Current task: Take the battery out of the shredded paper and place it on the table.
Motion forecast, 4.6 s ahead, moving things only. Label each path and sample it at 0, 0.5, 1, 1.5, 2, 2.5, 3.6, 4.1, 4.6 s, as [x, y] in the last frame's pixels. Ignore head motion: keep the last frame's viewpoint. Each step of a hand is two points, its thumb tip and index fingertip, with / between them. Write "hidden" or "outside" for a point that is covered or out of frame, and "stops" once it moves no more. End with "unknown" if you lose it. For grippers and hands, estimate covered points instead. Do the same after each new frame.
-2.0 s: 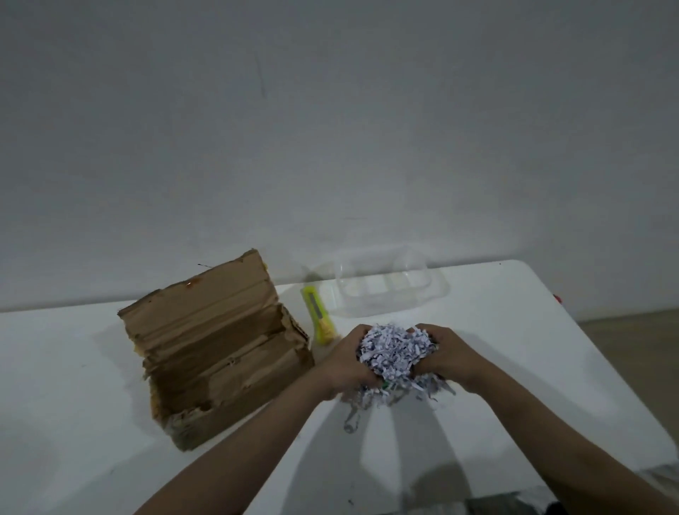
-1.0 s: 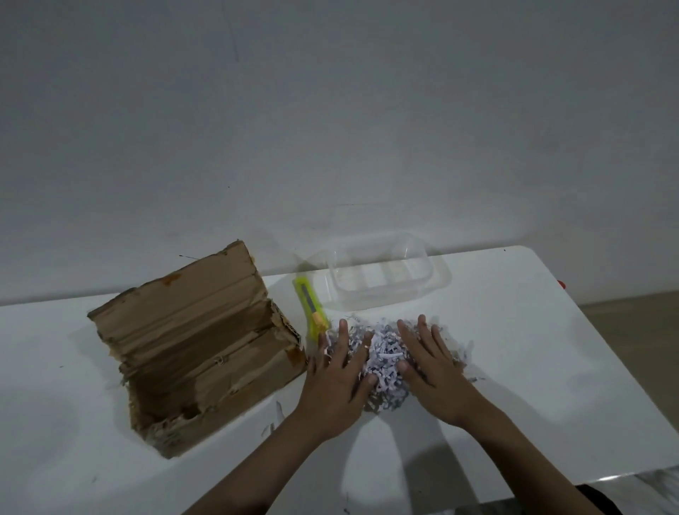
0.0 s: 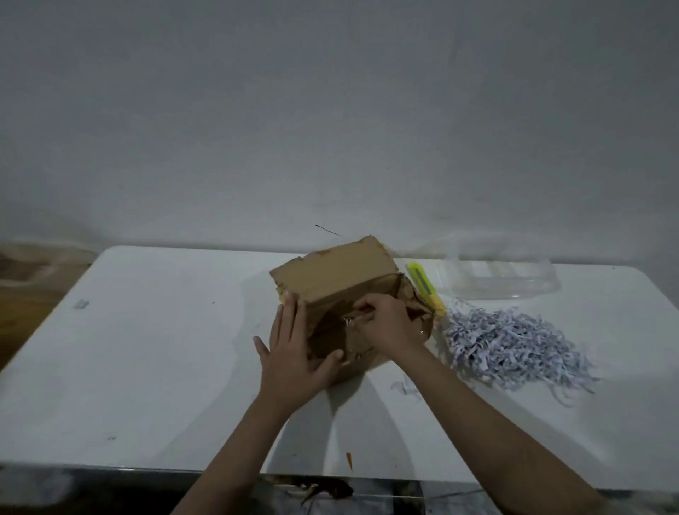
brown cardboard box: [345, 306] [345, 306] [339, 309] [342, 319] [342, 326] [344, 324] [338, 292] [327, 299] [328, 298]
left hand: [341, 349]/[303, 296] [345, 354]/[301, 298] [346, 354]/[296, 303] [354, 363]/[312, 316] [365, 377]/[351, 348] [365, 383]/[358, 356] [382, 348]/[337, 309] [321, 343]/[298, 286] [310, 352]/[297, 301]
right hand: [357, 319]/[354, 308] [341, 317]/[343, 320] [404, 316]/[397, 311] [409, 326]/[397, 311] [409, 352]/[390, 328] [410, 349]/[409, 337] [440, 338]/[434, 328] [381, 327]/[392, 292] [442, 383]/[439, 381]

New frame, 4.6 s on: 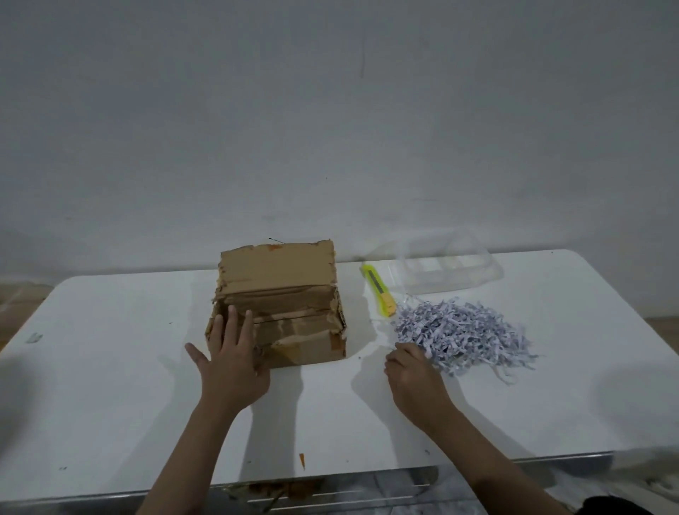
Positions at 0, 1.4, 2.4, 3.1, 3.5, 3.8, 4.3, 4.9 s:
bunch of shredded white paper: [460, 336] [477, 332] [484, 349] stops
mint green tube and slim tan pack: hidden hidden [487, 333] [500, 333] [514, 329] [517, 333] [518, 326] [515, 316]
left hand: [265, 360]/[249, 312] [455, 349]/[447, 322] [441, 361]/[419, 329] [439, 361]/[417, 332] [443, 362]/[419, 333] [440, 363]/[417, 335] stops
right hand: [396, 377]/[391, 374] [500, 334]/[492, 331] [469, 337]/[458, 330] [480, 345]/[473, 330] [489, 340]/[492, 329] [492, 340]/[476, 317] [487, 335]/[464, 291] [485, 325]/[475, 298]

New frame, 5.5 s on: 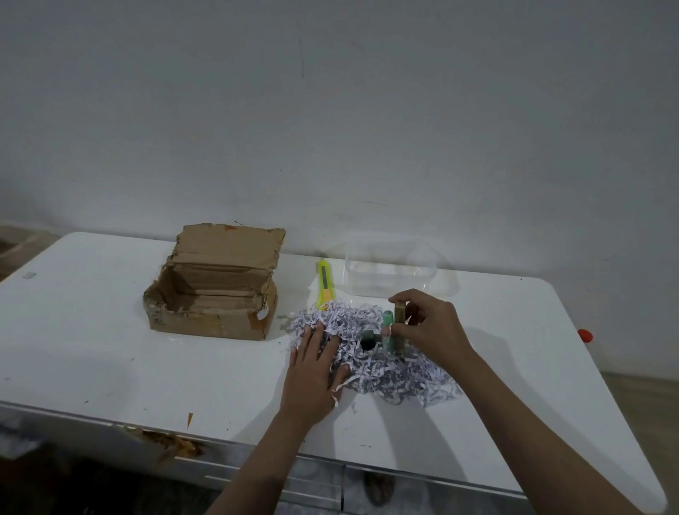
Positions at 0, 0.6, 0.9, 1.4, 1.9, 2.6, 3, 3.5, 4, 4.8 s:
mint green tube and slim tan pack: [394, 329] [384, 331] [391, 325] [470, 309] [480, 341] [480, 335] stops
black stick and pale green tube: [368, 340] [368, 340] [368, 340] [368, 340] [368, 340] [379, 339] [384, 326] [398, 314] [465, 306] [498, 336]
left hand: [345, 362]/[337, 334] [345, 363]/[337, 336] [344, 363]/[337, 332] [383, 345]/[366, 309] [369, 359]/[348, 321] [361, 361]/[341, 326] [360, 362]/[341, 327] [360, 362]/[341, 330] [359, 362]/[338, 331] [335, 333]/[309, 312]
right hand: [384, 333]/[389, 306] [396, 332]/[383, 313] [405, 313]/[395, 309] [485, 282]/[487, 285] [482, 315]/[482, 309] [383, 338]/[379, 328] [399, 329]/[395, 316] [402, 322]/[400, 298] [468, 313]/[479, 309] [427, 323]/[431, 307]

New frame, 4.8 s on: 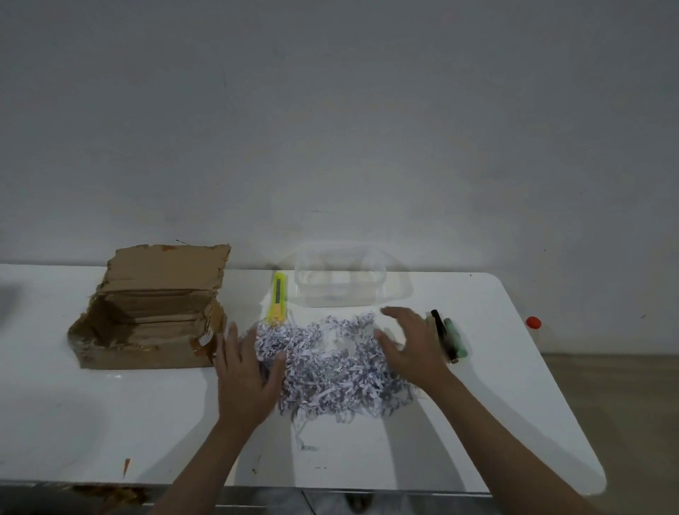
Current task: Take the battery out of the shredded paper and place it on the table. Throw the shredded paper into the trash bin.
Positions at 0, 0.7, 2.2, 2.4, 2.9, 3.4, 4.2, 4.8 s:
bunch of shredded white paper: [329, 366] [322, 373] [323, 377] [324, 375] [321, 381] [328, 373] [328, 367] [339, 379]
left hand: [282, 351]/[257, 330] [272, 363]/[247, 334] [306, 340]/[298, 321] [302, 340]/[298, 326] [325, 417]/[282, 344] [323, 398]/[280, 339] [318, 356]/[308, 329] [315, 350]/[327, 336]
right hand: [376, 330]/[381, 313] [368, 376]/[380, 320] [339, 414]/[337, 318] [335, 381]/[335, 301] [320, 343]/[319, 327] [335, 426]/[365, 335] [310, 417]/[342, 325] [344, 351]/[336, 336]

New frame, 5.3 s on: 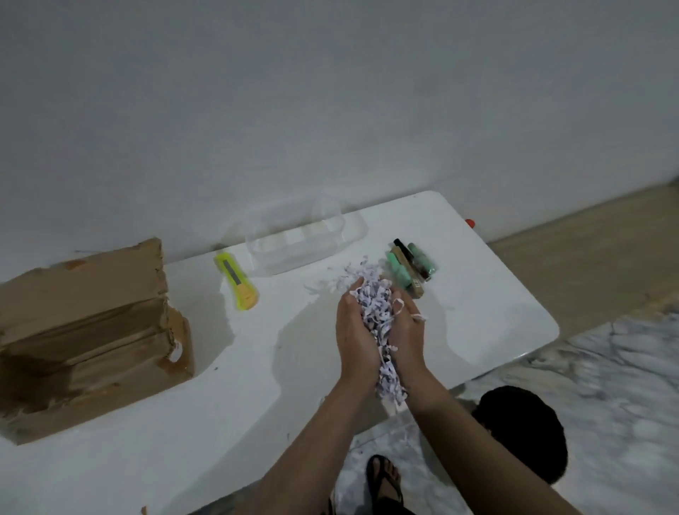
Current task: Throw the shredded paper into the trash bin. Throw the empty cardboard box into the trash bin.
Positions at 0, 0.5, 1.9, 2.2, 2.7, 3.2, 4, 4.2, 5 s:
bunch of shredded white paper: [378, 319] [539, 388] [496, 436] stops
left hand: [355, 290]/[365, 278] [579, 363]/[598, 346] [604, 406]/[595, 406] [601, 408]/[597, 396] [268, 416]/[257, 389] [211, 434]/[188, 418] [209, 433]/[188, 417] [208, 433]/[183, 419] [475, 354]/[452, 316]
right hand: [388, 295]/[375, 282] [605, 382]/[599, 361] [627, 422]/[622, 417] [628, 406]/[625, 392] [332, 401]/[339, 369] [282, 378]/[267, 352] [287, 343]/[271, 329] [316, 358]/[304, 342] [597, 413]/[590, 401]

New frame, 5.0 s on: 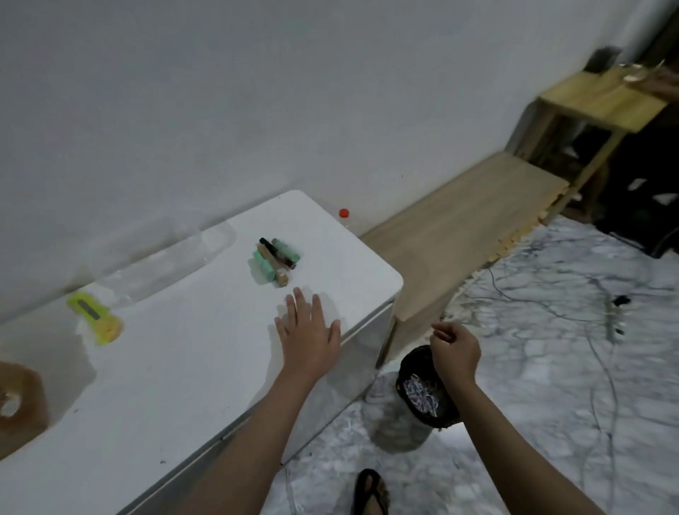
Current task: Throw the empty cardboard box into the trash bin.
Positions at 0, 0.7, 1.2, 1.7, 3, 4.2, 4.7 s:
brown cardboard box: [19, 406] [19, 406] [19, 406] outside [34, 396] [473, 336] [476, 373]
left hand: [334, 319]/[313, 292] [347, 311]/[333, 295] [198, 345]/[187, 325] outside outside [457, 336]/[449, 307] [472, 345]/[463, 326]
right hand: [436, 337]/[431, 329] [451, 319]/[451, 313] [278, 283]/[272, 273] outside outside [554, 356]/[578, 324] [538, 359]/[564, 344]

